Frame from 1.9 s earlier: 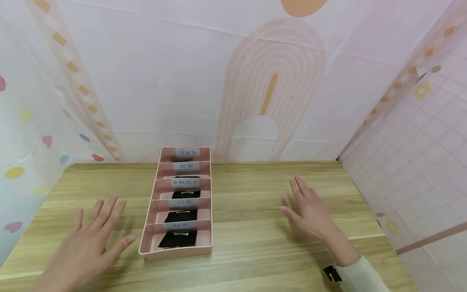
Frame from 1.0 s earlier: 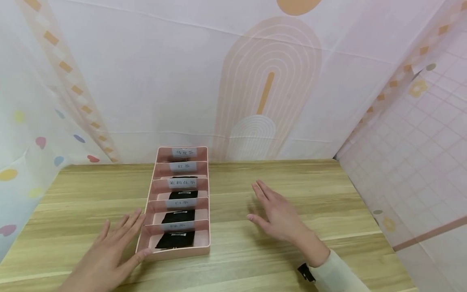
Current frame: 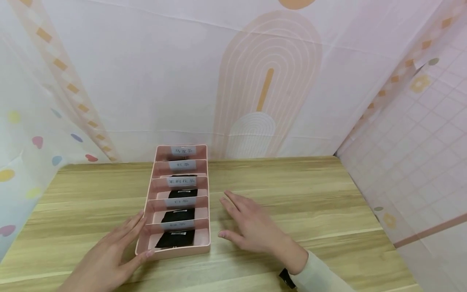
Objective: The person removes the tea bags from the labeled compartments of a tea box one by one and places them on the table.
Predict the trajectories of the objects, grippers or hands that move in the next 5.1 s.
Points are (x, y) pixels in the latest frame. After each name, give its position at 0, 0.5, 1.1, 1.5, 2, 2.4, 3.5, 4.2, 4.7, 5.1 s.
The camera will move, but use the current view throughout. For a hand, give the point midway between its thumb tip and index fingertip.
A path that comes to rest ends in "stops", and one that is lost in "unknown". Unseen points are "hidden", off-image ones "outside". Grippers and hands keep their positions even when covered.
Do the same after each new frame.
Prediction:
black tea bag with bright green label: (176, 238) (176, 238) (176, 238) (170, 240) (170, 241) (173, 245) (182, 234) (207, 200) (222, 188) (229, 188)
right hand: (209, 214) (188, 230) (170, 246) (171, 246) (171, 248) (170, 248) (180, 222) (206, 190) (220, 177) (226, 175)

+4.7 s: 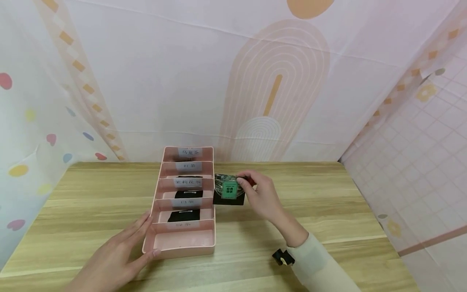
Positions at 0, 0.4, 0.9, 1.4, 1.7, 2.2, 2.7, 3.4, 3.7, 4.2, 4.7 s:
black tea bag with bright green label: (229, 190) (236, 190) (238, 195) (236, 197) stops
right hand: (226, 179) (231, 177) (231, 182) (231, 184) (231, 185) (236, 184) (239, 178) (231, 184) (224, 189) (208, 198) (184, 213)

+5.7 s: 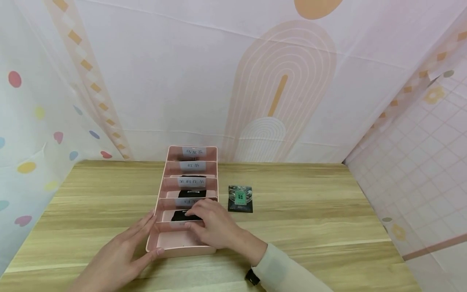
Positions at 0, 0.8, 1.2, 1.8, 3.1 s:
black and white tea bag: (184, 216) (183, 216) (183, 215) (185, 218) (191, 206)
right hand: (176, 219) (177, 222) (177, 222) (177, 221) (187, 199)

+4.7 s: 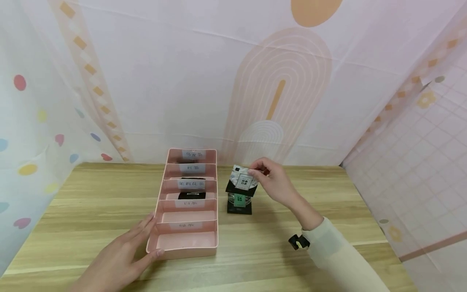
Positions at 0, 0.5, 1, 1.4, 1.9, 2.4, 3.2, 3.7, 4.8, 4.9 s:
black and white tea bag: (242, 181) (258, 181) (266, 185) (269, 191) (271, 196) (271, 198) (271, 201) stops
right hand: (239, 172) (252, 171) (259, 174) (261, 180) (261, 185) (260, 187) (259, 189) (263, 186) (243, 180) (241, 180)

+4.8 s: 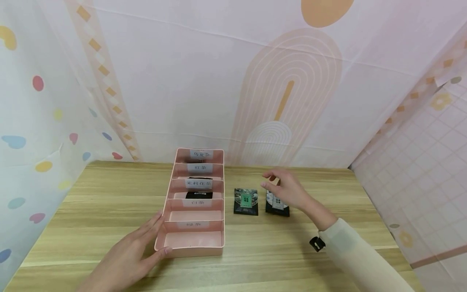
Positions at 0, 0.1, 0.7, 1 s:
right hand: (250, 180) (247, 181) (230, 185) (220, 184)

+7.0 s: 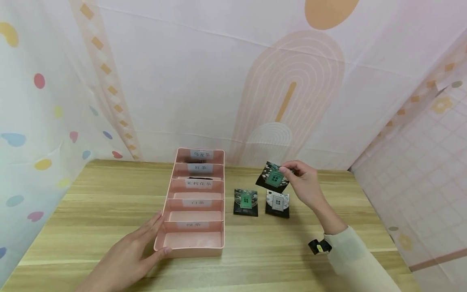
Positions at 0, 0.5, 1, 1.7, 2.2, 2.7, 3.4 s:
black tea bag with teal label: (274, 178) (288, 182) (300, 186) (310, 196) (310, 201) (309, 204) (307, 207)
right hand: (268, 169) (282, 173) (293, 176) (301, 184) (299, 188) (297, 192) (294, 195)

